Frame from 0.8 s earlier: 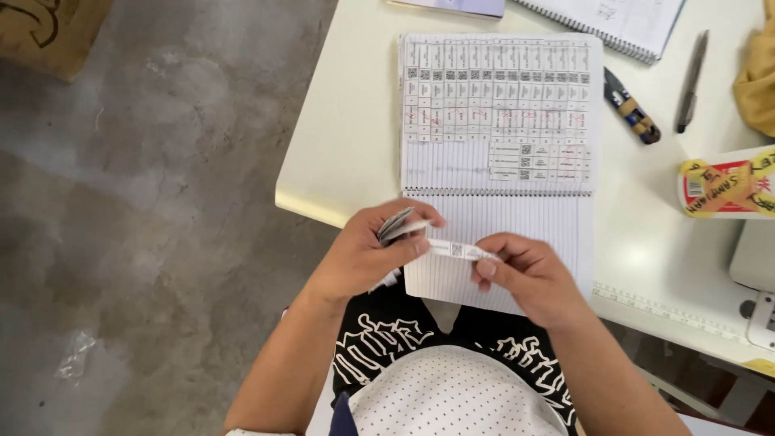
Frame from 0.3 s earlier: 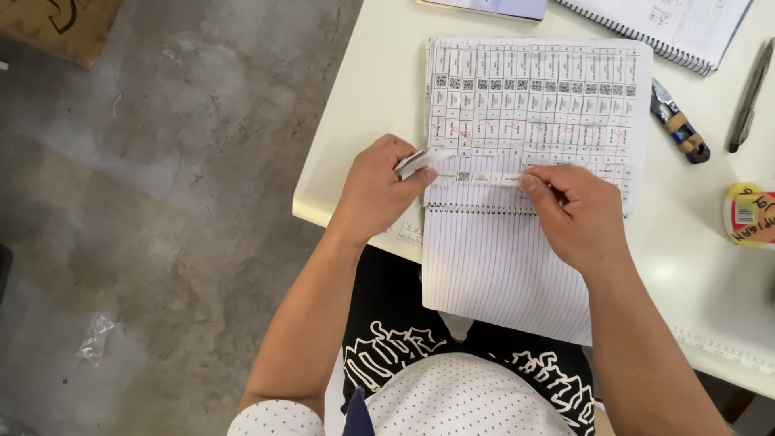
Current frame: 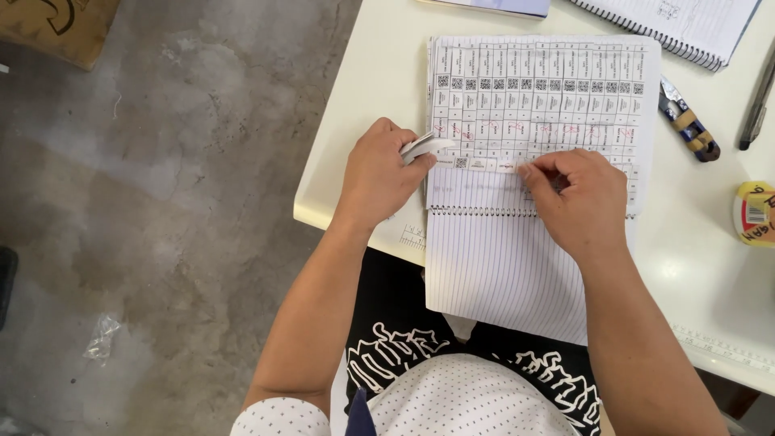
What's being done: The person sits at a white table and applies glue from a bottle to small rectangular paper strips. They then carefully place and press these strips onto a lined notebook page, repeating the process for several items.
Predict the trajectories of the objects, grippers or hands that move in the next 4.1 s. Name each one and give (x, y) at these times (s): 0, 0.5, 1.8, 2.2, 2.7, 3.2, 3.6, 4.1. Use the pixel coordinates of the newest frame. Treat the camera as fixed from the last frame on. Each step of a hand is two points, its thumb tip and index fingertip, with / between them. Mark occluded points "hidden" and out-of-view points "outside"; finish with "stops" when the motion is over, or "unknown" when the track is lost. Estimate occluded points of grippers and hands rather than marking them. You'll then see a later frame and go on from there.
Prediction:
bundle of paper strips: (418, 147) (419, 145) (412, 140) (402, 156) (341, 219) (327, 227) (339, 223) (334, 210)
single paper strip with QR code: (477, 163) (477, 161) (486, 164) (475, 190) (371, 227) (349, 243) (360, 256) (357, 238)
white glue bottle with blue cap: (757, 214) (757, 214) (757, 214) outside outside outside outside outside
left hand: (423, 156)/(420, 157) (423, 157)/(415, 155) (430, 158)/(403, 165) (417, 174)/(386, 178) (358, 214)/(352, 216) (346, 215)/(339, 215) (365, 213)/(353, 217) (359, 200)/(347, 203)
right hand: (529, 164)/(533, 169) (532, 162)/(538, 169) (768, 285)/outside (769, 225)/outside (764, 216)/outside outside outside outside

